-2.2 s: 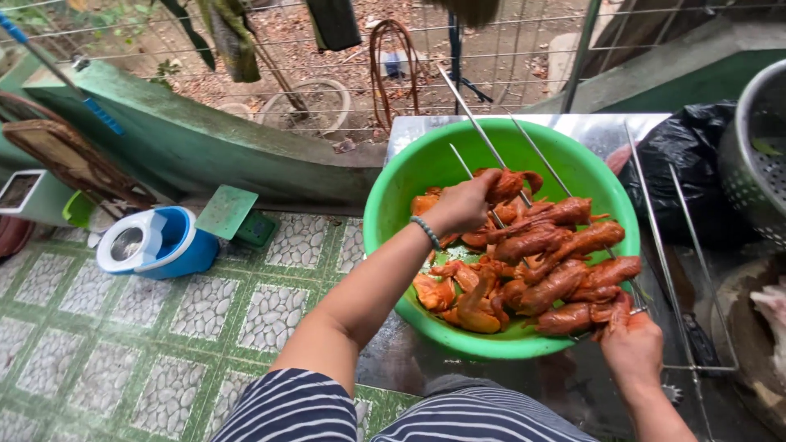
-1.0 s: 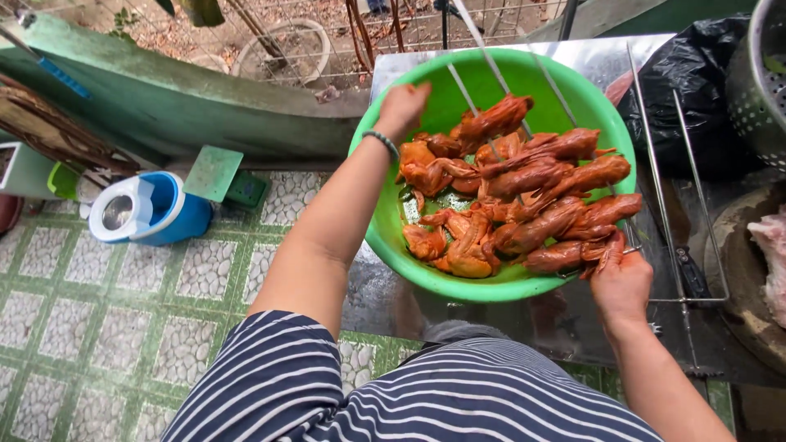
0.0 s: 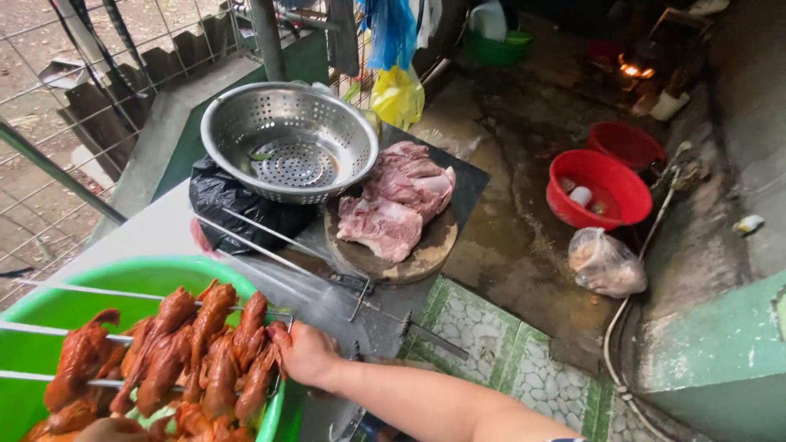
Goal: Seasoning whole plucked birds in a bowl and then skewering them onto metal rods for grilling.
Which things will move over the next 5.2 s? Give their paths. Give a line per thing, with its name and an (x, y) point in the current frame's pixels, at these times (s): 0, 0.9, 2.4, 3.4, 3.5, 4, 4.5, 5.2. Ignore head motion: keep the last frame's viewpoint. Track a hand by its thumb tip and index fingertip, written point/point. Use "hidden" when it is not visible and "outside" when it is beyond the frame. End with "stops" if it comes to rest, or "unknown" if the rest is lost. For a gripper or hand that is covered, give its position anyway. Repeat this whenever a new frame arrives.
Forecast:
three-pronged metal skewer rack loaded with birds: (178, 350) (224, 343) (247, 338) (246, 345) (248, 346) (237, 347) (237, 348) (238, 338)
marinated whole bird: (76, 362) (104, 365) (134, 382) (133, 388) (135, 388) (127, 387) (128, 386) (154, 352)
marinated whole bird: hidden hidden outside outside outside outside (48, 339) (120, 310)
left hand: (395, 185)/(393, 177) (199, 405)/(179, 420) outside outside outside (21, 336)/outside (63, 345)/(34, 335) (144, 315)/(101, 302)
right hand: (273, 327)/(288, 337) (286, 314)/(305, 324) (308, 310)/(309, 319) (311, 313)/(324, 325) (311, 314)/(324, 325) (306, 315)/(321, 323) stops

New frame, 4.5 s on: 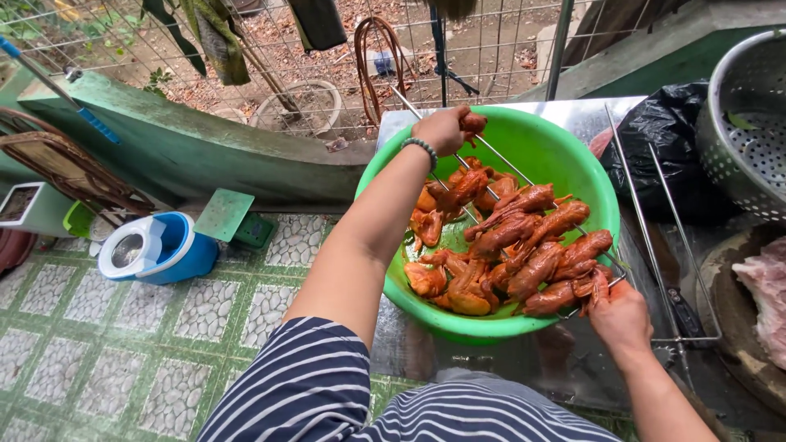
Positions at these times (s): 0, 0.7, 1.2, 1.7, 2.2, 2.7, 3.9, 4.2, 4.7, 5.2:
three-pronged metal skewer rack loaded with birds: (526, 238) (536, 233) (544, 234) (545, 234) (544, 232) (540, 232) (540, 247) stops
marinated whole bird: (463, 189) (492, 186) (498, 190) (504, 194) (500, 195) (495, 195) (492, 216) (486, 219) (489, 215) (490, 212)
marinated whole bird: (470, 125) (512, 144) (527, 147) (530, 158) (524, 160) (521, 158) (514, 170) stops
marinated whole bird: hidden hidden hidden (443, 193) (454, 183) (428, 166) (379, 66) (373, 66) (378, 57) (390, 41)
left hand: (473, 136)/(467, 117) (520, 159)/(509, 129) (525, 162)/(515, 146) (449, 113)/(452, 112) (457, 192)/(454, 189) (434, 175)/(441, 157) (387, 78)/(386, 51) (372, 81)/(370, 55) (372, 82)/(373, 47) (370, 59)/(386, 33)
right hand: (592, 273)/(599, 294) (596, 275)/(598, 297) (603, 279)/(597, 295) (603, 284)/(590, 287) (606, 280)/(597, 292) (601, 281)/(598, 292) (609, 291)/(604, 285) (608, 291)/(601, 285) (603, 292)/(596, 292) (601, 290)/(596, 301)

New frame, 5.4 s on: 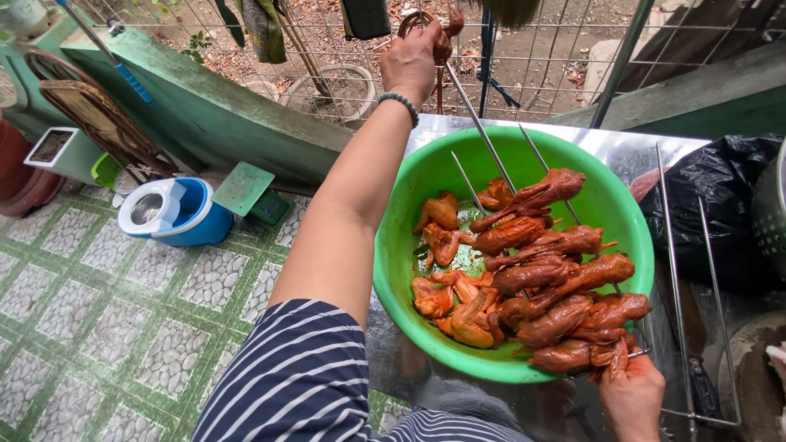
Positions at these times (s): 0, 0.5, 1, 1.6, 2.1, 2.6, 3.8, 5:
three-pronged metal skewer rack loaded with birds: (555, 279) (551, 277) (554, 277) (577, 254) (582, 254) (590, 252) (549, 277) (544, 277)
marinated whole bird: (510, 235) (504, 236) (508, 234) (551, 205) (557, 204) (561, 204) (499, 243) (496, 239)
marinated whole bird: (544, 192) (538, 193) (541, 194) (600, 179) (604, 178) (609, 176) (523, 199) (522, 201)
marinated whole bird: (442, 37) (442, 87) (475, 147) (543, 164) (545, 163) (549, 162) (477, 203) (478, 202)
marinated whole bird: hidden hidden hidden (507, 274) (512, 274) (497, 267) (394, 63) (491, 136)
left hand: (416, 46)/(436, 30) (430, 109)/(449, 77) (452, 168)/(487, 130) (484, 169)/(479, 156) (517, 318)/(530, 299) (492, 275)/(484, 268) (398, 59)/(399, 51) (502, 137)/(493, 141)
right hand: (617, 341)/(603, 349) (616, 336)/(602, 352) (617, 337)/(605, 342) (615, 335)/(594, 338) (617, 332)/(594, 345) (626, 336)/(603, 351) (618, 335)/(612, 326) (611, 338)/(610, 340)

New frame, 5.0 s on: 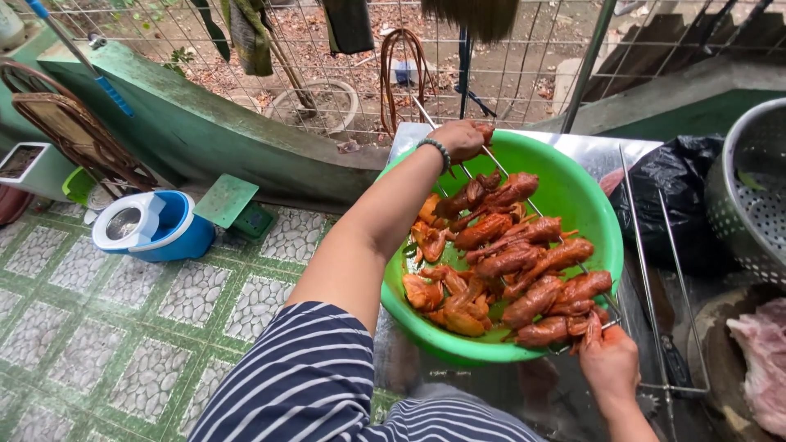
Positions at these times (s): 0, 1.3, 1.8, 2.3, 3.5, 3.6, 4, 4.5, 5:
three-pronged metal skewer rack loaded with birds: (528, 264) (535, 254) (591, 181) (548, 204) (559, 206) (557, 201) (541, 196) stops
marinated whole bird: (483, 231) (491, 219) (551, 142) (511, 189) (516, 188) (511, 181) stops
marinated whole bird: (506, 195) (516, 185) (585, 111) (534, 151) (523, 163) (521, 157) hidden hidden hidden
marinated whole bird: (467, 195) (481, 182) (535, 109) (496, 166) (491, 167) (487, 162) stops
marinated whole bird: (479, 133) (496, 154) (506, 101) (495, 140) (479, 150) (477, 145) (479, 136) stops
left hand: (487, 136)/(478, 141) (477, 194)/(502, 140) (420, 213)/(413, 186) (416, 224)/(413, 215) (464, 252)/(466, 242) (452, 263)/(452, 260) (443, 224)/(435, 219) (443, 232)/(437, 220) (452, 234)/(450, 226)
right hand: (590, 315)/(588, 319) (591, 307)/(590, 324) (654, 234)/(627, 255) (617, 243)/(625, 253) (620, 248)/(634, 264) (614, 252)/(631, 262) (495, 294)/(497, 285) (450, 285)/(455, 276) (469, 265)/(472, 257)

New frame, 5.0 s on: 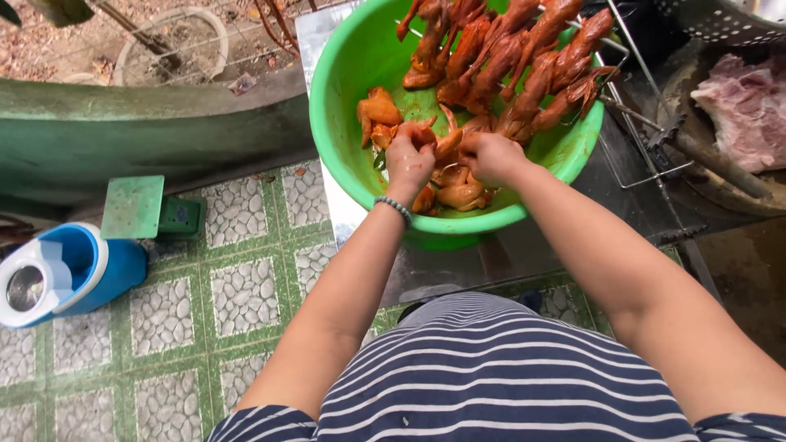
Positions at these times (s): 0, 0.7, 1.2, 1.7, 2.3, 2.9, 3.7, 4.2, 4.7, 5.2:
thin wooden toothpick: hidden (558, 164) outside outside outside hidden hidden hidden hidden hidden
left hand: (430, 142)/(423, 134) (528, 168)/(533, 167) outside outside outside outside outside outside outside outside
right hand: (461, 167)/(459, 157) (603, 169)/(604, 163) outside outside outside outside outside outside outside outside

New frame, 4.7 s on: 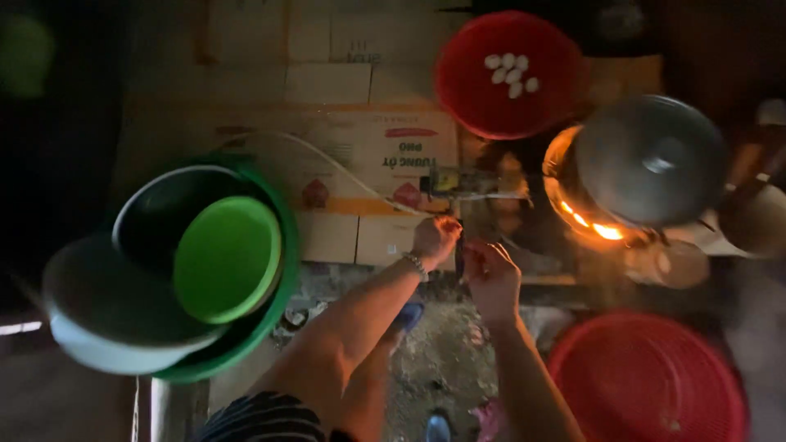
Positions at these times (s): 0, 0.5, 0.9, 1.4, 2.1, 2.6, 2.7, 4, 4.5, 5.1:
round metal pot lid: (652, 161) (652, 161) (652, 161) (652, 161) (652, 161) (652, 161) (652, 161) (652, 161) (652, 161) (577, 237)
left hand: (457, 227)/(457, 227) (423, 181)/(419, 166) (417, 188)/(414, 175) (412, 180)/(412, 173) (417, 181)/(415, 175) (409, 173)/(405, 168) (404, 173)/(403, 169) (415, 189)/(412, 181) (403, 223)/(402, 200) (384, 371)/(378, 349)
right hand: (468, 253)/(467, 243) (481, 266)/(477, 262) (467, 260)/(465, 254) (456, 225)/(457, 220) (453, 195)/(454, 191) (429, 179)/(429, 175) (430, 177)/(429, 173) (443, 195)/(440, 193) (466, 226)/(468, 217) (573, 229)/(599, 202)

